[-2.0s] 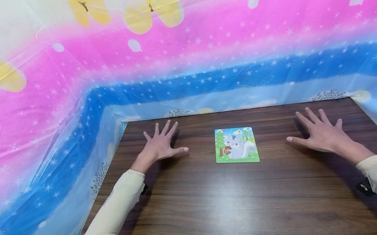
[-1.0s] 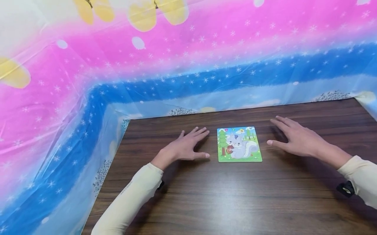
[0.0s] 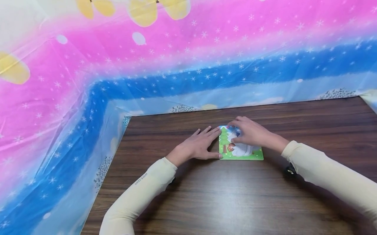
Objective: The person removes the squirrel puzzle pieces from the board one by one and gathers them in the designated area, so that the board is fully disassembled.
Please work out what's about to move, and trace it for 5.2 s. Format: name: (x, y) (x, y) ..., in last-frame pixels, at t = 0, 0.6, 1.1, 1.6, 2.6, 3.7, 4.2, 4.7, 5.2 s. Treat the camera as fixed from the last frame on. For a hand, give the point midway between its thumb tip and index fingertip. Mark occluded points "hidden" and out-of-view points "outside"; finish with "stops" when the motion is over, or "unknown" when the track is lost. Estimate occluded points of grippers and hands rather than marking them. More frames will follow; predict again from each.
green tree corner puzzle piece: (227, 133) (227, 133) (228, 133) (228, 133) (228, 132) (268, 131) (267, 131) hidden hidden
right hand: (224, 133) (220, 134) (221, 134) (221, 133) (225, 130) (262, 130) (256, 127) (236, 131) (232, 134)

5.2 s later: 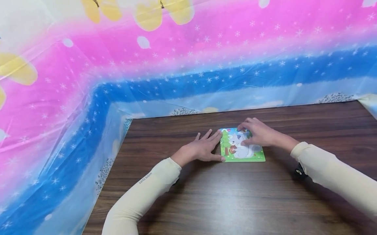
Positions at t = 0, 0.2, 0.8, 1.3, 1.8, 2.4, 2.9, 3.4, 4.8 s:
blue sky and squirrel ear puzzle piece: (240, 134) (241, 133) (239, 133) (238, 132) (238, 132) (238, 133) (238, 133) (239, 132) (287, 133)
right hand: (233, 136) (233, 136) (234, 133) (235, 131) (236, 131) (235, 131) (236, 131) (236, 132) (282, 130)

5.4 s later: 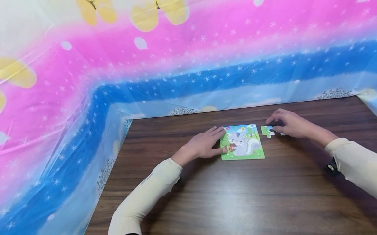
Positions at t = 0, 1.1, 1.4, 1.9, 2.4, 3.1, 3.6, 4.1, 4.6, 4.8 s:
green and blue corner puzzle piece: (252, 131) (252, 131) (252, 131) (251, 130) (249, 130) (260, 124) (303, 126) (305, 131) stops
right hand: (261, 126) (243, 134) (241, 133) (241, 133) (243, 131) (255, 124) (293, 126) (297, 130) (267, 124) (249, 130)

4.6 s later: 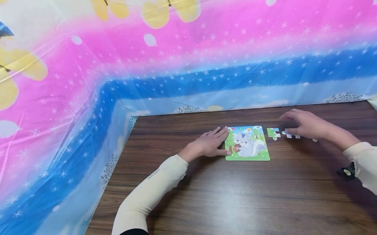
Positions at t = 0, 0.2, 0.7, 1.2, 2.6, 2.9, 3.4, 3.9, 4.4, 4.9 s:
green and white edge puzzle piece: (234, 144) (234, 144) (234, 144) (234, 143) (234, 141) (234, 141) (235, 141) (245, 141) (276, 144) (279, 148)
right hand: (274, 126) (255, 131) (231, 139) (228, 141) (228, 141) (227, 141) (228, 141) (239, 141) (267, 144) (271, 146)

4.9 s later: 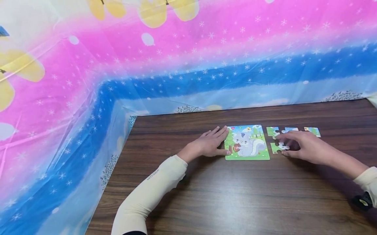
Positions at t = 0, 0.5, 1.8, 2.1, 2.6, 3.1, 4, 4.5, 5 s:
white squirrel center puzzle piece: (247, 142) (247, 142) (245, 141) (245, 140) (244, 139) (244, 139) (245, 141) (265, 142) (301, 145)
right hand: (270, 145) (258, 140) (236, 139) (236, 139) (236, 138) (236, 139) (238, 137) (258, 138) (291, 140)

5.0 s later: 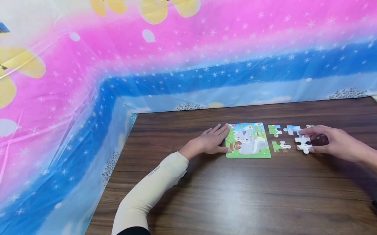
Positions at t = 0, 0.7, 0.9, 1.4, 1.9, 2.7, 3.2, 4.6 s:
right hand: (292, 139) (287, 141) (275, 138) (248, 140) (247, 140) (249, 137) (250, 137) (256, 135)

